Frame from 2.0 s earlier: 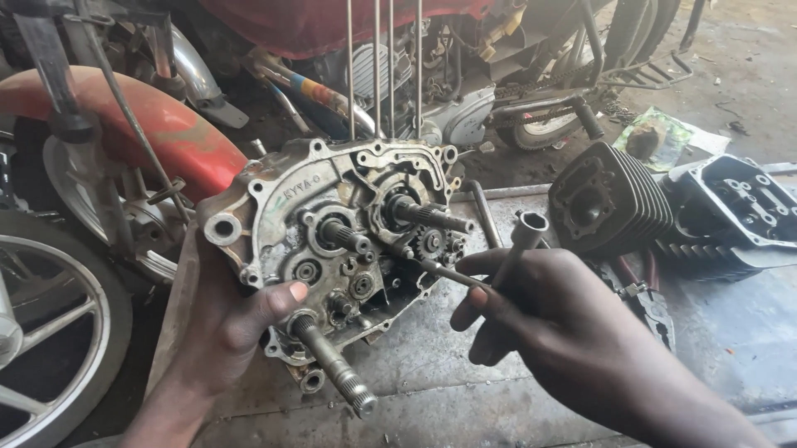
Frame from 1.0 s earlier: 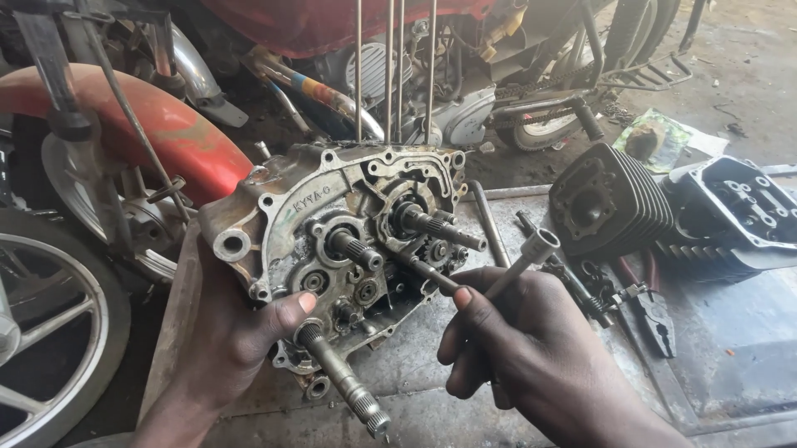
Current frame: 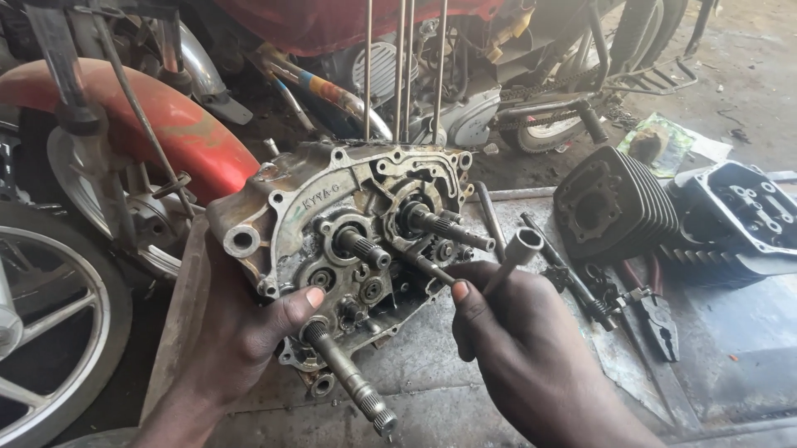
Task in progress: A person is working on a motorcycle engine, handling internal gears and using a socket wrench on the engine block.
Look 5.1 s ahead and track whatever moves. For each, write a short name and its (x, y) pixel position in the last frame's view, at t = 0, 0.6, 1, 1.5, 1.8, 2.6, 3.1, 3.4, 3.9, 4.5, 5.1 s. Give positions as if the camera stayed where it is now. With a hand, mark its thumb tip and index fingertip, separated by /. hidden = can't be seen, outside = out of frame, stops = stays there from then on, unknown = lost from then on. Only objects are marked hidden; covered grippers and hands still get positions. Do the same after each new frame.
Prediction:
metal engine crankcase with shafts and long studs: (350, 249) (351, 251) (351, 253) (351, 249) (348, 248) (347, 255) (345, 263) (348, 262) (335, 269) (339, 264) (346, 252)
three-way socket wrench: (478, 295) (481, 297) (471, 294) (546, 266) (547, 246) (536, 257) (538, 264) (530, 274) (537, 270) (532, 272) (516, 274)
left hand: (315, 288)/(270, 200) (317, 292)/(279, 199) (316, 295)/(288, 193) (315, 293)/(266, 212) (315, 290)/(273, 199) (318, 304)/(290, 211) (318, 321)/(297, 228) (322, 321)/(298, 215) (292, 374)/(251, 278) (193, 253)/(231, 207) (270, 232)/(243, 188)
right hand: (456, 282)/(456, 333) (437, 277)/(473, 321) (446, 299)/(465, 329) (484, 265)/(500, 308) (492, 236)/(519, 266) (480, 232)/(499, 258) (479, 235)/(515, 269) (477, 250)/(511, 291) (479, 246)/(496, 289) (483, 251)/(511, 295) (479, 249)/(483, 280)

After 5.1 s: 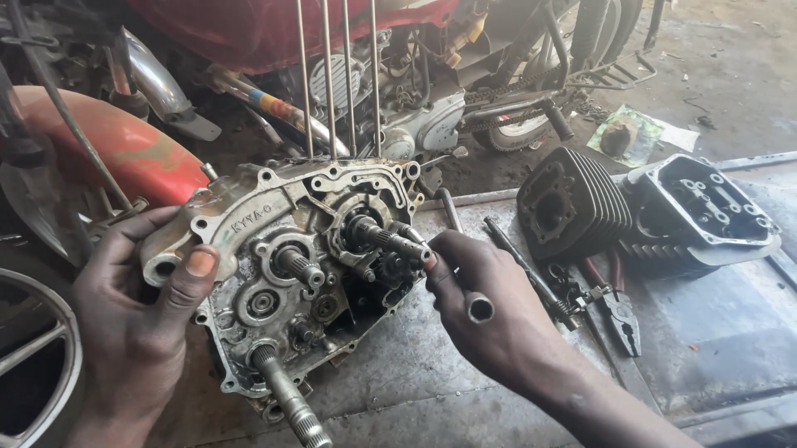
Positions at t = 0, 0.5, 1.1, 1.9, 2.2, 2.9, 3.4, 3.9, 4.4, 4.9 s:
metal engine crankcase with shafts and long studs: (296, 270) (297, 273) (293, 289) (315, 300) (315, 292) (307, 276) (332, 266) (320, 272) stops
three-way socket wrench: (466, 281) (490, 277) (473, 288) (487, 299) (487, 296) (464, 277) (471, 278) (478, 291) (474, 298) (454, 306)
left hand: (205, 258)/(179, 213) (211, 272)/(181, 219) (227, 324)/(176, 243) (279, 403)/(184, 293) (284, 398)/(198, 307) (194, 292)/(159, 220) (409, 262)/(276, 132) (395, 201)/(294, 117) (374, 192)/(327, 174) (368, 201)/(332, 176)
right hand: (427, 259)/(435, 290) (463, 239)/(449, 254) (450, 254)/(435, 269) (458, 271)/(441, 281) (461, 267)/(450, 277) (440, 249)/(421, 259) (443, 265)/(429, 258) (446, 274)/(447, 290) (436, 275)/(443, 286) (430, 277)/(428, 291)

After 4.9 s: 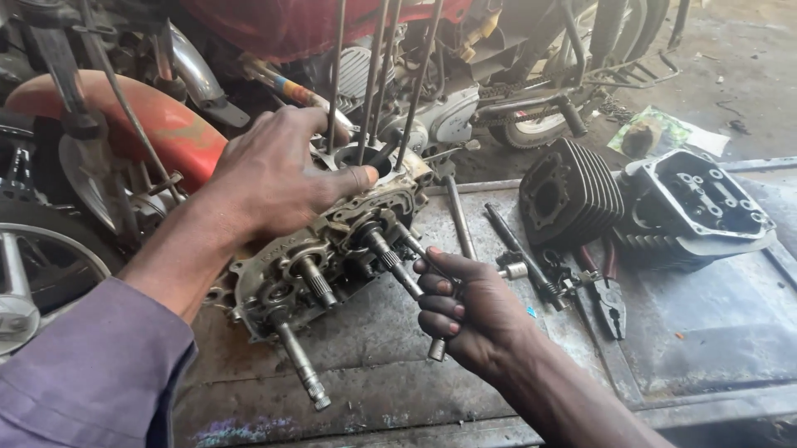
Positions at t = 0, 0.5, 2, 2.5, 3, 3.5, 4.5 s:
three-way socket wrench: (450, 281) (448, 283) (457, 283) (454, 280) (446, 280) (444, 282) (454, 266)
left hand: (373, 177)/(344, 156) (393, 174)/(340, 146) (408, 173)/(317, 94) (395, 168)/(326, 132) (390, 167)/(323, 133) (391, 168)/(325, 136) (384, 163)/(323, 144)
right hand: (429, 254)/(427, 266) (426, 250)/(413, 259) (429, 253)/(418, 270) (427, 253)/(416, 264) (424, 248)/(412, 260) (419, 248)/(405, 248) (412, 238)/(406, 225)

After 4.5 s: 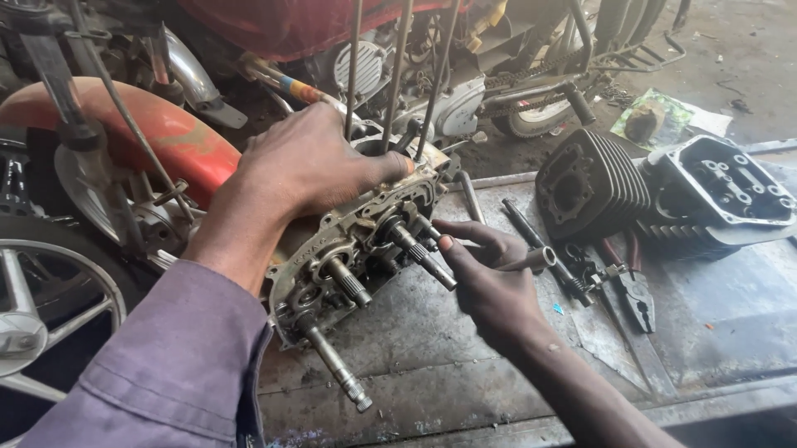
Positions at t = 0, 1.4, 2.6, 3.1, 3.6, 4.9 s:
metal engine crankcase with shafts and long studs: (342, 234) (354, 230) (341, 217) stops
three-way socket wrench: (482, 268) (452, 319) (449, 286) (445, 289) (445, 300) (449, 290)
left hand: (412, 166)/(343, 147) (324, 213)/(200, 112) (340, 252)/(258, 204) (316, 265)/(256, 211) (316, 271)/(255, 214) (329, 258)/(256, 207)
right hand: (439, 240)/(430, 227) (412, 290)/(424, 290) (414, 265)/(415, 260) (403, 264)/(407, 259) (402, 273)/(404, 261) (418, 270)/(403, 274)

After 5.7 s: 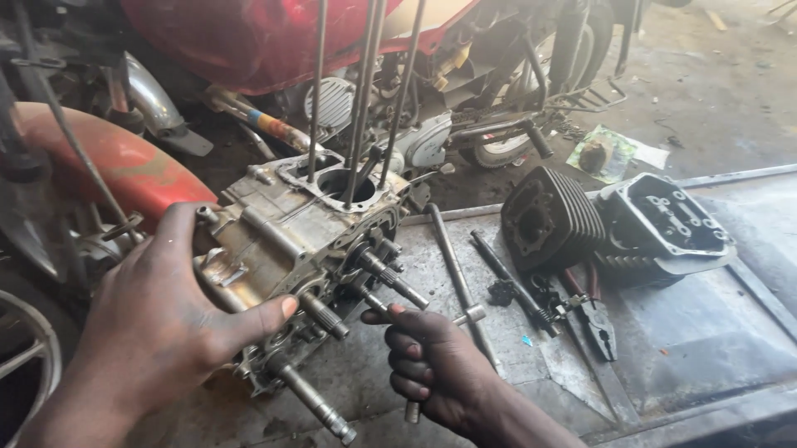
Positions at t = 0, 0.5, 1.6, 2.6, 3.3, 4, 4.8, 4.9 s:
three-way socket wrench: (416, 335) (414, 332) (423, 332) (418, 327) (422, 324) (417, 331) (436, 334) (433, 339)
right hand: (390, 311)/(369, 320) (390, 308)/(365, 316) (390, 308)/(376, 304) (383, 312)/(368, 302) (389, 305)/(381, 306) (388, 313)/(373, 297) (399, 309)/(422, 341) (396, 315)/(409, 339)

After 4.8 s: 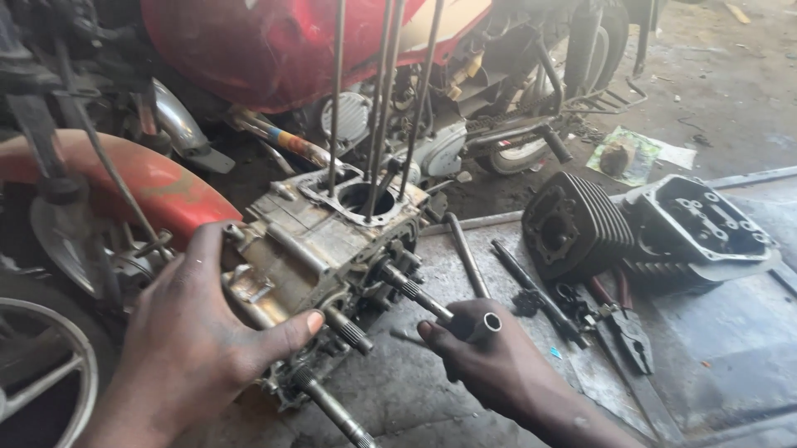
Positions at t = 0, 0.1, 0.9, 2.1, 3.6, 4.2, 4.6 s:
left hand: (315, 322)/(241, 262) (315, 322)/(242, 257) (316, 319)/(239, 262) (319, 319)/(241, 245) (319, 320)/(241, 261) (315, 320)/(244, 250) (316, 320)/(244, 246)
right hand: (419, 323)/(443, 356) (416, 330)/(430, 354) (425, 332)/(418, 337) (426, 338)/(418, 347) (429, 332)/(440, 356) (424, 334)/(423, 353) (422, 333)/(422, 360)

